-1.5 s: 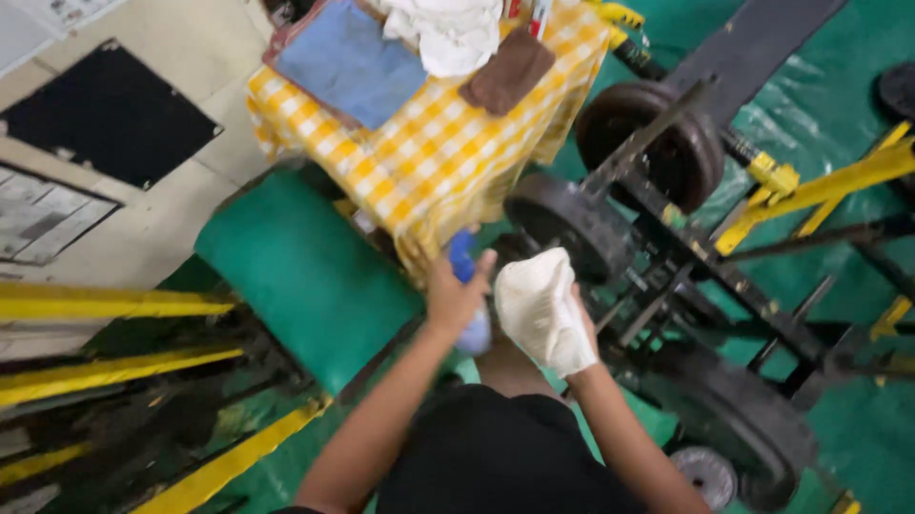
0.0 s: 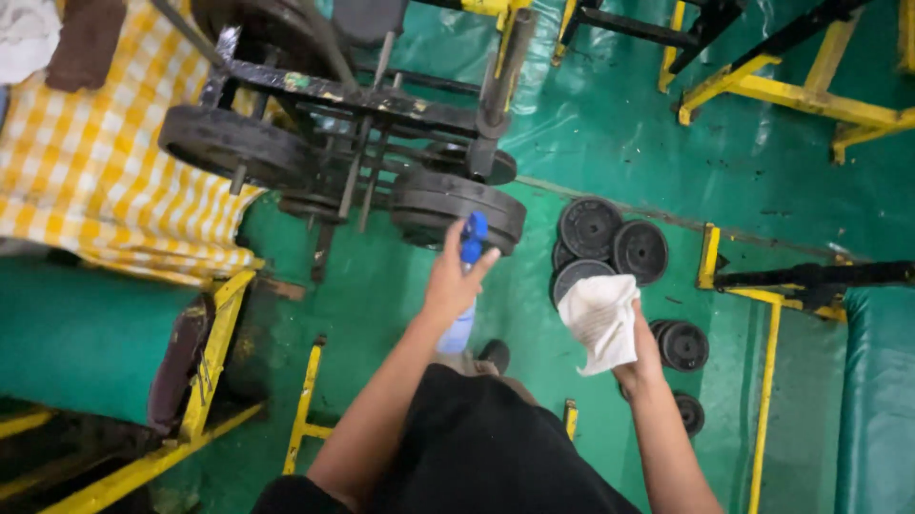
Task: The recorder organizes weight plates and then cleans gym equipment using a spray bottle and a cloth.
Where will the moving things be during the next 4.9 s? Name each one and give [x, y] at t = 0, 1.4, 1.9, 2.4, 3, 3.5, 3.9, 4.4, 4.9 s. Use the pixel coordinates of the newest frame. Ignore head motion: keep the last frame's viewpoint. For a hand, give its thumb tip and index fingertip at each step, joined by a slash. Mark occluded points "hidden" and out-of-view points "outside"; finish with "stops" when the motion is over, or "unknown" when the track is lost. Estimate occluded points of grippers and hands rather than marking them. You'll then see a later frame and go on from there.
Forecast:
spray bottle with blue nozzle: [463, 286] [501, 236] [498, 281] [507, 182] [510, 177] [508, 197] [501, 167] [570, 104] [555, 121]
white wiping cloth: [600, 320] [485, 142] [592, 115] [484, 106] [513, 89] [489, 100] [488, 74] [475, 103] [438, 83]
left hand: [497, 255]/[469, 223] [498, 195]/[474, 191] [492, 244]/[470, 239] [496, 155]/[470, 155] [493, 148]/[467, 156] [489, 163]/[468, 171] [474, 141]/[452, 158] [534, 103]/[522, 128] [520, 110]/[505, 136]
right hand: [634, 300]/[603, 292] [496, 180]/[471, 151] [586, 119]/[582, 133] [483, 99]/[480, 95] [529, 92]/[505, 90] [507, 130]/[484, 115] [514, 73]/[496, 75] [502, 96]/[474, 104] [461, 78]/[432, 91]

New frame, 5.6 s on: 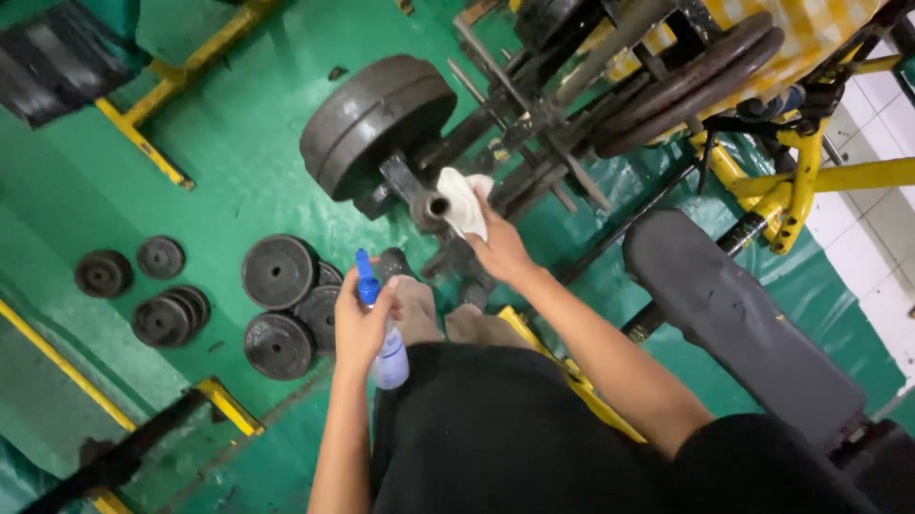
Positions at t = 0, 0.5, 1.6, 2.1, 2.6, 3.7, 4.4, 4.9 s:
spray bottle with blue nozzle: [380, 323] [366, 325] [360, 285] [423, 318] [367, 388] [361, 390] [382, 378] [416, 352]
white wiping cloth: [465, 201] [436, 162] [433, 191] [484, 171] [438, 188] [565, 204] [432, 198] [516, 175]
left hand: [393, 284]/[379, 264] [384, 289]/[369, 271] [375, 245]/[356, 228] [421, 276]/[399, 265] [381, 346]/[350, 322] [379, 351]/[363, 325] [396, 339]/[376, 316] [423, 307]/[400, 290]
right hand: [471, 236]/[481, 189] [454, 137]/[443, 143] [451, 197]/[462, 160] [494, 195]/[485, 185] [420, 216]/[427, 185] [547, 228]/[555, 198] [410, 205]/[419, 184] [494, 190]/[484, 149]

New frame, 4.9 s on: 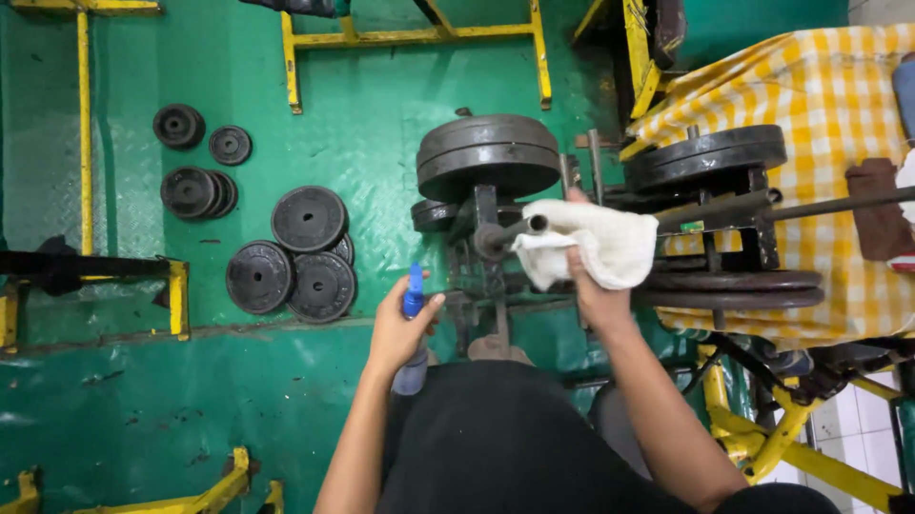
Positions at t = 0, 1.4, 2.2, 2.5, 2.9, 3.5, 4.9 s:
spray bottle with blue nozzle: [410, 333] [337, 325] [460, 322] [462, 336] [405, 330] [323, 341] [366, 331]
white wiping cloth: [589, 244] [621, 226] [544, 254] [515, 276] [578, 251] [510, 265] [533, 279]
left hand: [442, 300]/[431, 277] [370, 303]/[367, 272] [488, 294]/[475, 266] [489, 304]/[474, 277] [436, 304]/[426, 273] [363, 312]/[358, 284] [403, 301]/[395, 276]
right hand: [567, 244]/[578, 212] [622, 229]/[658, 209] [522, 284]/[522, 248] [501, 316]/[496, 274] [609, 276]/[591, 289] [510, 268]/[522, 253] [531, 258]/[559, 221]

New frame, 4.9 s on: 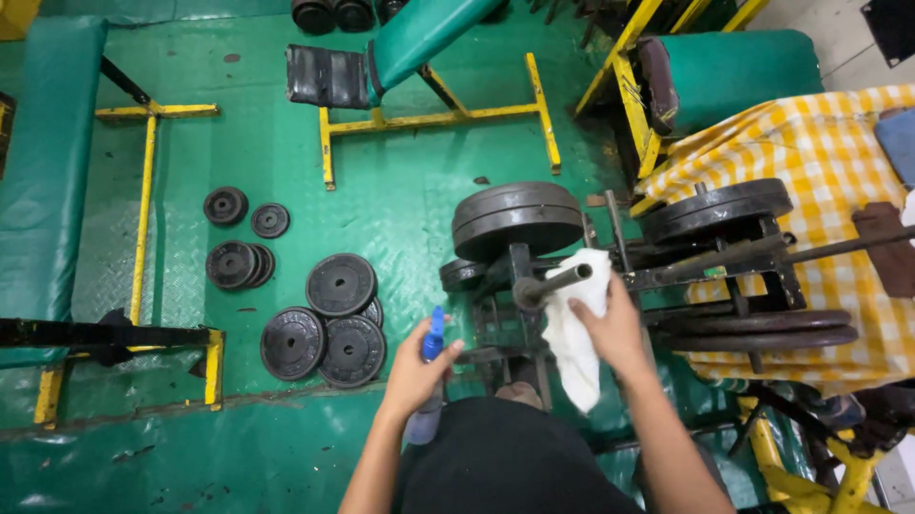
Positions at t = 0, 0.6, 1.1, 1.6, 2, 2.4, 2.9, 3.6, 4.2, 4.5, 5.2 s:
spray bottle with blue nozzle: [427, 377] [387, 391] [395, 398] [448, 386] [583, 377] [619, 375] [624, 345] [583, 340] [613, 344] [655, 353] [668, 346]
white wiping cloth: [576, 323] [540, 265] [547, 274] [610, 358] [633, 362] [607, 333] [542, 318] [543, 269] [544, 268] [532, 288] [540, 265]
left hand: [462, 346]/[451, 325] [421, 363]/[415, 337] [432, 374]/[427, 347] [482, 366]/[475, 339] [624, 380]/[609, 374] [627, 382]/[619, 366] [550, 352]/[516, 311] [507, 268]/[529, 265] [566, 284]/[554, 258] [549, 300]/[542, 274] [517, 270]/[526, 259]
right hand: [573, 303]/[595, 269] [526, 275]/[537, 260] [542, 277]/[568, 252] [638, 321]/[613, 324] [637, 325]/[626, 321] [623, 382]/[611, 335] [661, 342]/[631, 301] [577, 308]/[576, 293] [624, 311]/[605, 292] [660, 321]/[633, 305] [662, 314]/[638, 305]

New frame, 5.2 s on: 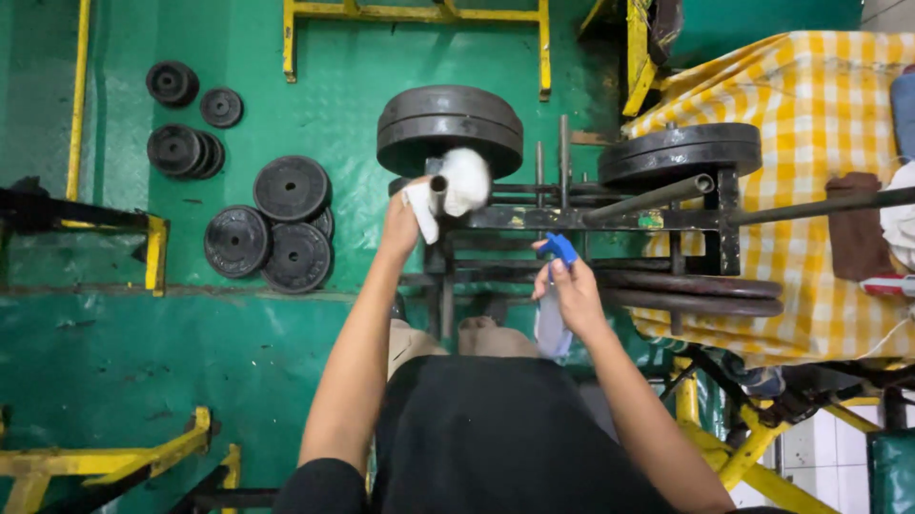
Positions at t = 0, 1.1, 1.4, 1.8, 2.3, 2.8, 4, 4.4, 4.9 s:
spray bottle with blue nozzle: [555, 297] [482, 314] [500, 300] [547, 284] [560, 277] [527, 288] [479, 284] [485, 242] [516, 229]
white wiping cloth: [449, 190] [422, 189] [383, 238] [419, 213] [487, 204] [410, 287] [426, 250] [403, 231] [436, 178]
left hand: [421, 191]/[435, 181] [415, 213]/[425, 195] [375, 240]/[375, 223] [442, 257]/[446, 228] [485, 228]/[492, 199] [389, 310]/[393, 275] [420, 278]/[428, 242] [384, 242]/[385, 220] [424, 201]/[428, 172]
right hand: [553, 261]/[538, 248] [497, 278]/[490, 263] [510, 260]/[501, 247] [539, 247]/[528, 232] [555, 241]/[541, 229] [526, 249]/[515, 238] [484, 233]/[474, 232] [470, 193]/[467, 194] [496, 179]/[488, 187]

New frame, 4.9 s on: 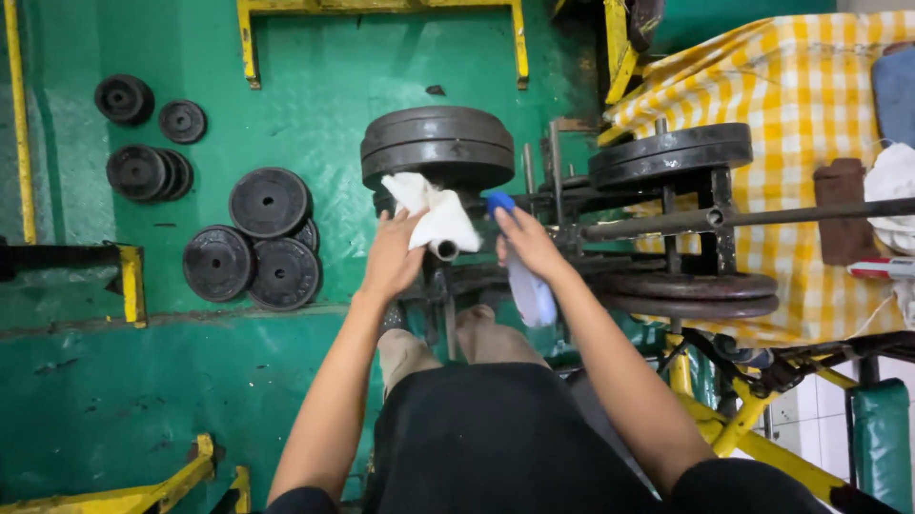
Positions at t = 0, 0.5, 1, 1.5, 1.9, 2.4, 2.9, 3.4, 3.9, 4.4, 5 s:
spray bottle with blue nozzle: [520, 263] [511, 298] [504, 347] [566, 356] [642, 357] [689, 352] [663, 354] [606, 301] [639, 326] [650, 319] [669, 332]
white wiping cloth: [433, 216] [415, 226] [422, 328] [507, 251] [566, 240] [503, 247] [590, 312] [509, 276] [556, 251] [529, 252] [496, 315]
left hand: [423, 242]/[425, 211] [395, 241]/[397, 225] [416, 337]/[422, 323] [485, 297]/[499, 253] [567, 277]/[579, 241] [508, 285]/[507, 244] [576, 324]/[576, 300] [499, 300]/[490, 265] [578, 265]/[583, 232] [555, 259]/[546, 228] [474, 323]/[477, 308]
right hand: [497, 214]/[487, 219] [514, 247]/[497, 249] [521, 297]/[503, 293] [589, 312]/[567, 307] [659, 315]/[632, 309] [697, 310]/[667, 306] [658, 316]/[639, 304] [579, 257]/[572, 254] [646, 282]/[627, 283] [640, 279]/[623, 276] [648, 302]/[630, 299]

